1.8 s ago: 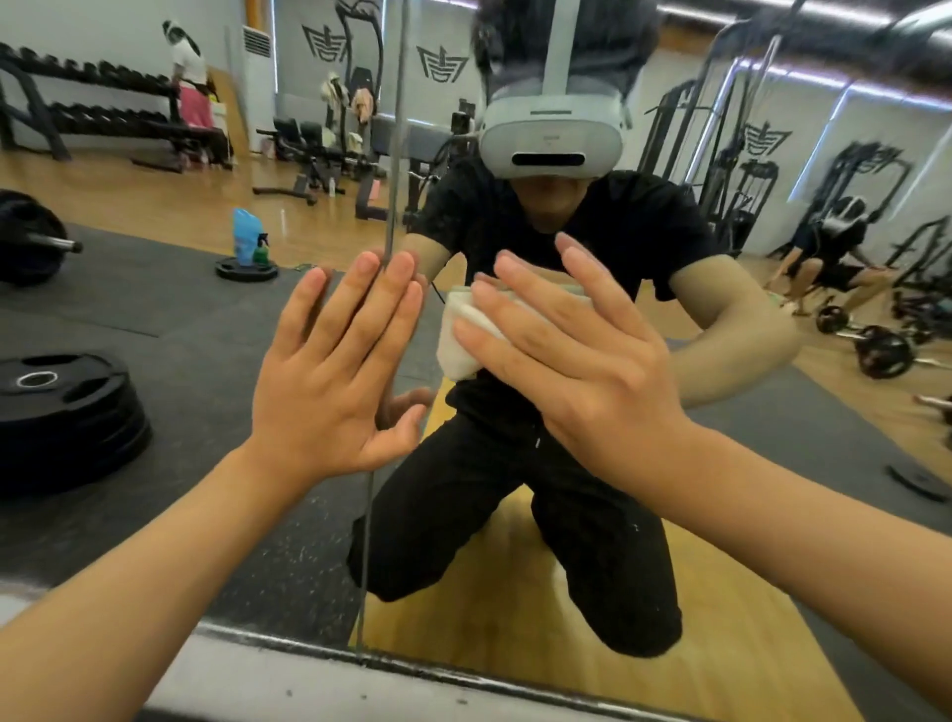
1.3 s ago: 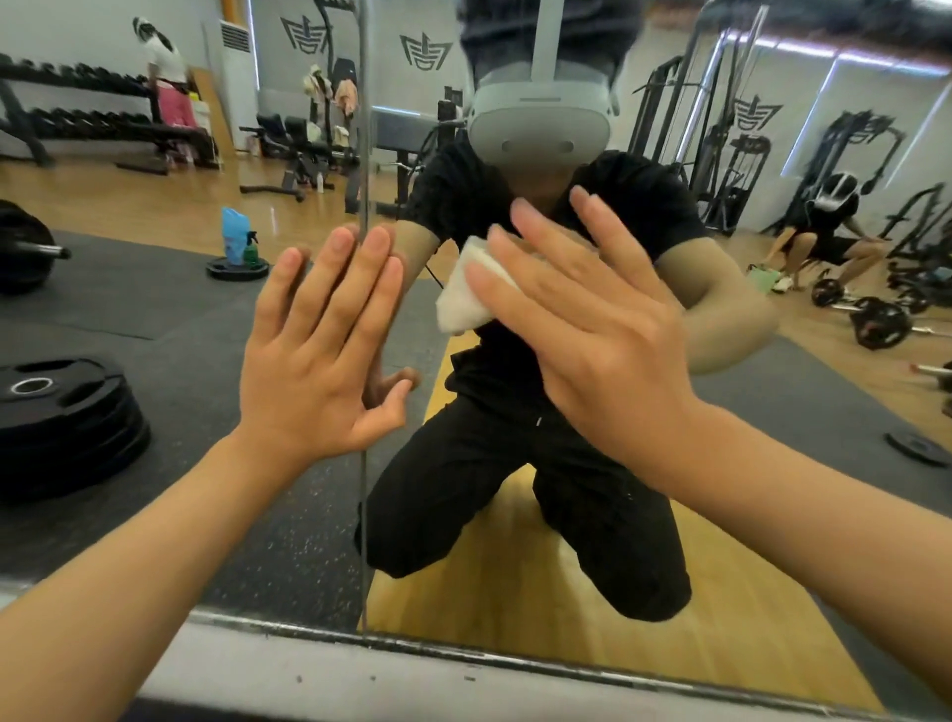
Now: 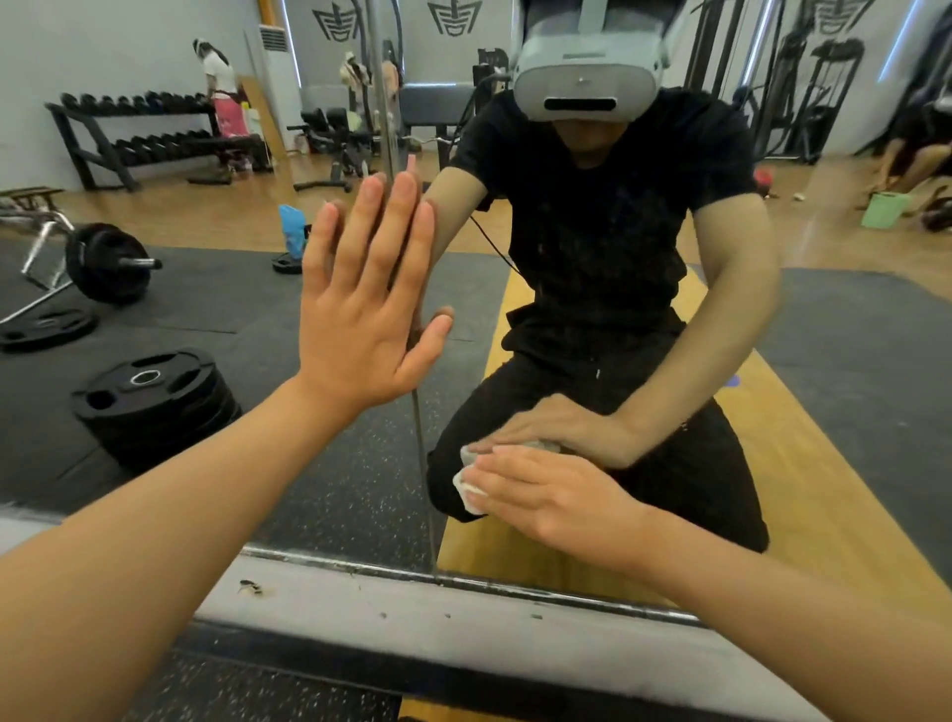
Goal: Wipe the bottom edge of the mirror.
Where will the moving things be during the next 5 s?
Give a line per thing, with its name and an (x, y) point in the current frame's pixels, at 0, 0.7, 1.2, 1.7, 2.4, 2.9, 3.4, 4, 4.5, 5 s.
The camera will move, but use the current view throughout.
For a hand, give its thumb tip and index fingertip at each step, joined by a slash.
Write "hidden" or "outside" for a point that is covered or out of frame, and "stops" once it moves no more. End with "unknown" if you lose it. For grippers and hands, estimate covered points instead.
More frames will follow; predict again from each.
white folded cloth: (479, 485) (499, 476) (496, 497) (498, 581) (528, 447) (516, 412) (504, 382) (511, 298) (600, 219) (595, 244)
left hand: (441, 293)/(410, 192) (444, 312)/(443, 220) (442, 315)/(466, 245) (460, 359)/(467, 278) (464, 368)/(476, 286) (459, 359)/(473, 282) (468, 367)/(454, 266) (467, 374)/(446, 267) (477, 385)/(457, 269) (568, 315)/(512, 178)
right hand: (509, 488)/(472, 467) (531, 516)/(493, 490) (520, 524)/(489, 498) (516, 612)/(490, 585) (543, 461)/(523, 444) (545, 411)/(520, 397) (529, 382)/(506, 363) (537, 291)/(508, 267) (671, 194)/(626, 175) (647, 228)/(616, 210)

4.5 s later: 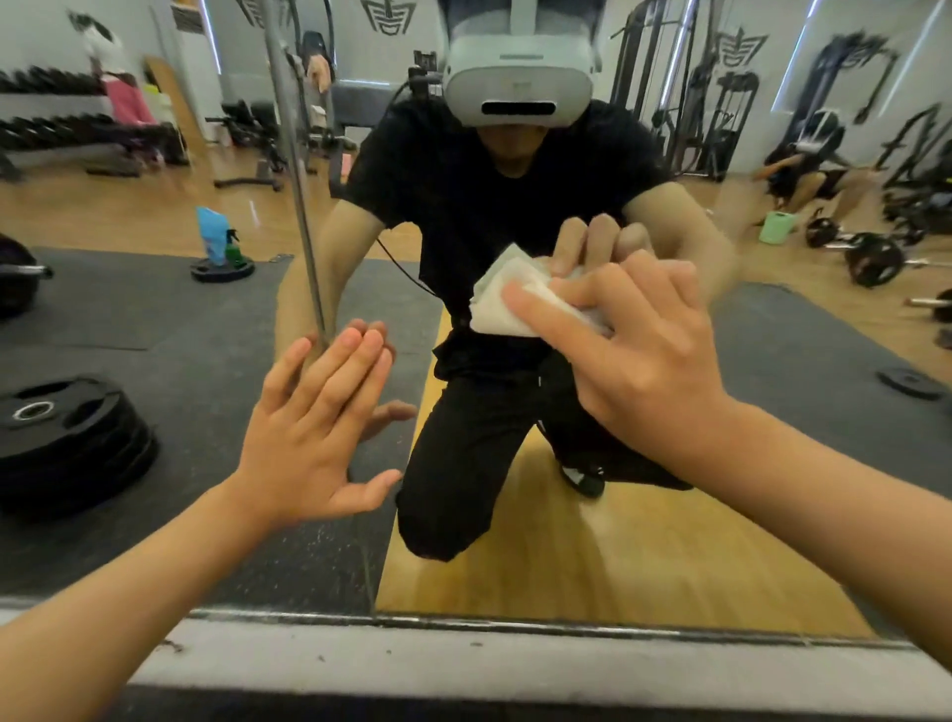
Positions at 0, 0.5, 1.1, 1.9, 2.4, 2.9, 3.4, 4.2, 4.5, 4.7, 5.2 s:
white folded cloth: (518, 301) (514, 322) (627, 130) (522, 327) (552, 302) (527, 412) (500, 497) (565, 515) (564, 445) (626, 255) (591, 252)
left hand: (407, 446)/(385, 335) (491, 385)/(435, 259) (489, 385)/(439, 263) (483, 375)/(436, 263) (475, 363)/(451, 267) (501, 388)/(505, 303) (493, 381)/(505, 302) (492, 387)/(507, 310) (494, 387)/(505, 309) (491, 387)/(505, 308) (485, 388)/(505, 310)
right hand: (580, 283)/(540, 262) (559, 310)/(532, 290) (704, 119)/(668, 94) (558, 320)/(533, 307) (611, 292)/(576, 275) (563, 403)/(542, 389) (520, 484)/(503, 477) (572, 506)/(557, 499) (574, 430)/(562, 420) (653, 248)/(632, 230) (638, 229)/(607, 216)

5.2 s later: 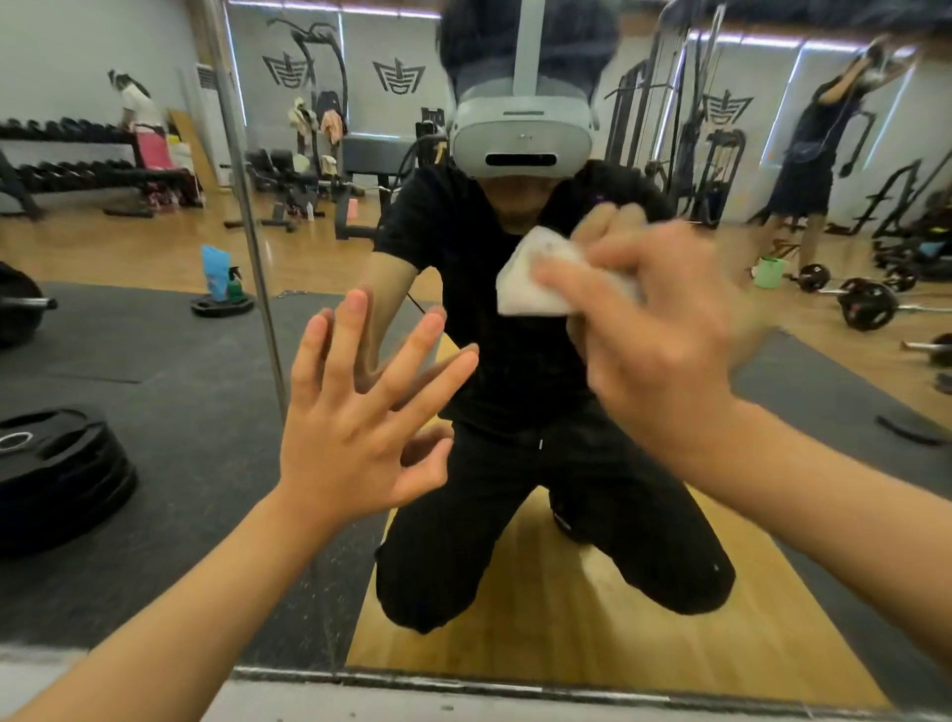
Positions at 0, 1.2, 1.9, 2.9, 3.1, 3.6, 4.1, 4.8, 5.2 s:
white folded cloth: (541, 280) (533, 327) (526, 441) (535, 490) (575, 274) (571, 278) (546, 309) (502, 529) (493, 493)
right hand: (583, 257)/(559, 245) (597, 333)/(566, 290) (579, 439)/(541, 412) (576, 491)/(534, 469) (640, 307)/(609, 252) (639, 312)/(608, 256) (615, 329)/(576, 290) (534, 541)/(501, 515) (527, 508)/(499, 479)

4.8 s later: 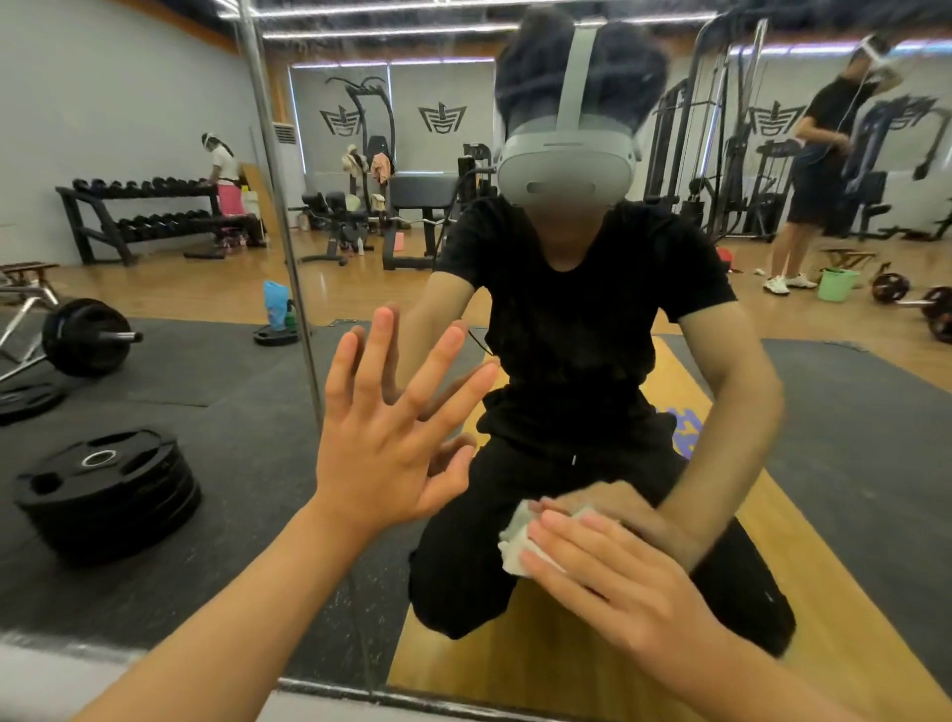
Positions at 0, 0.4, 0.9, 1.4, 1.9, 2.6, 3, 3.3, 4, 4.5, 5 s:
white folded cloth: (530, 545) (520, 508) (533, 630) (528, 661) (534, 708) (671, 300) (591, 424) (638, 447) (656, 263) (680, 519) (668, 559)
left hand: (473, 428)/(483, 352) (471, 427)/(482, 352) (470, 426)/(482, 351) (469, 421)/(476, 345) (471, 425)/(487, 347) (481, 443)/(478, 359) (493, 416)/(495, 327) (500, 410)/(477, 311) (498, 413)/(478, 317) (623, 393)/(647, 292) (646, 397)/(676, 295)
right hand: (563, 559)/(528, 530) (555, 524)/(525, 493) (564, 608)/(532, 564) (563, 675)/(518, 641) outside/(545, 692) (724, 329)/(704, 274) (646, 426)/(603, 391) (692, 458)/(661, 421) (701, 296)/(698, 237) (731, 528)/(696, 488) (689, 583)/(673, 550)

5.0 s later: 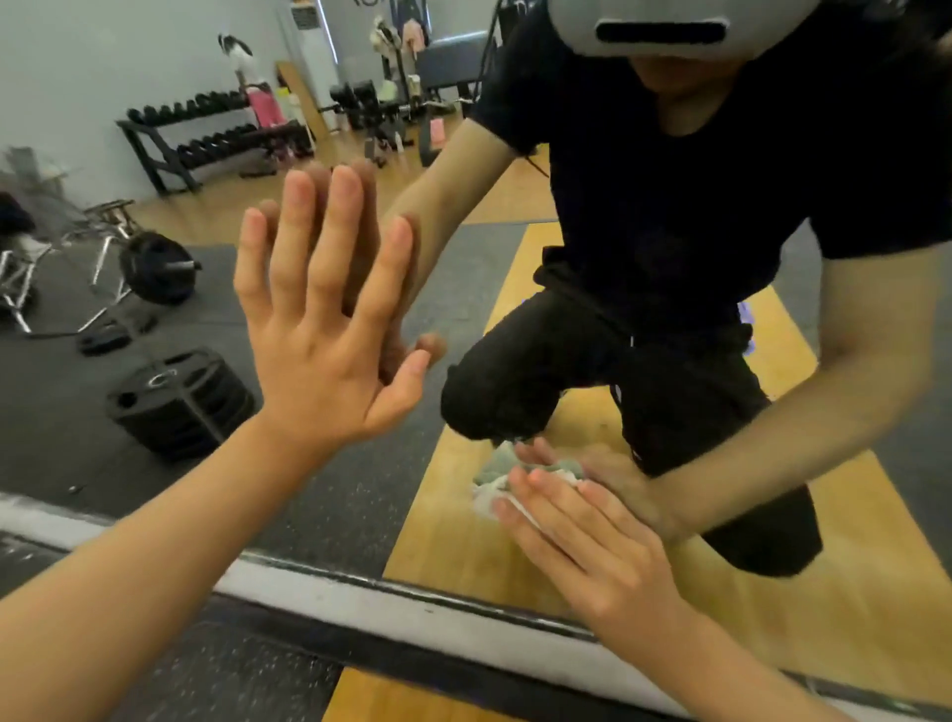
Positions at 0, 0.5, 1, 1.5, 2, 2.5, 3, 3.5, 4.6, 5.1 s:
white folded cloth: (509, 491) (451, 549) (470, 575) (487, 522) (427, 539) (520, 604) (510, 368) (474, 265) (498, 192) (498, 163)
left hand: (426, 331)/(395, 208) (427, 324)/(383, 209) (427, 328)/(393, 207) (415, 317)/(384, 207) (439, 327)/(385, 209) (437, 334)/(382, 208) (441, 338)/(393, 209) (437, 340)/(388, 209) (449, 342)/(430, 229) (462, 354)/(455, 245)
right hand: (535, 513)/(507, 484) (494, 562)/(453, 533) (514, 584)/(464, 562) (533, 524)/(484, 500) (475, 560)/(428, 535) (579, 610)/(514, 585) (585, 377)/(531, 342) (560, 276)/(503, 219) (605, 213)/(556, 142) (633, 166)/(556, 96)

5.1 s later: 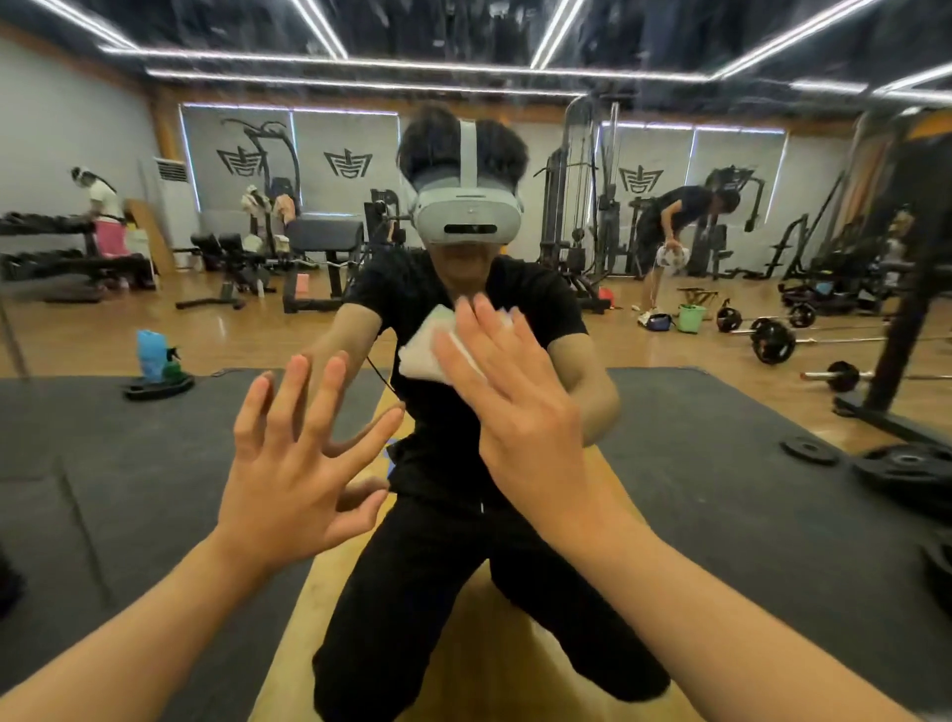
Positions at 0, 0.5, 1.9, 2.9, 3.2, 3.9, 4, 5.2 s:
white folded cloth: (434, 351) (434, 462) (407, 579) (389, 659) outside (498, 537) (499, 514) (504, 455)
right hand: (500, 359)/(463, 325) (463, 457)/(434, 419) (444, 585)/(415, 560) (425, 670)/(390, 648) outside (530, 536)/(494, 520) (529, 506)/(491, 485) (547, 462)/(518, 439)

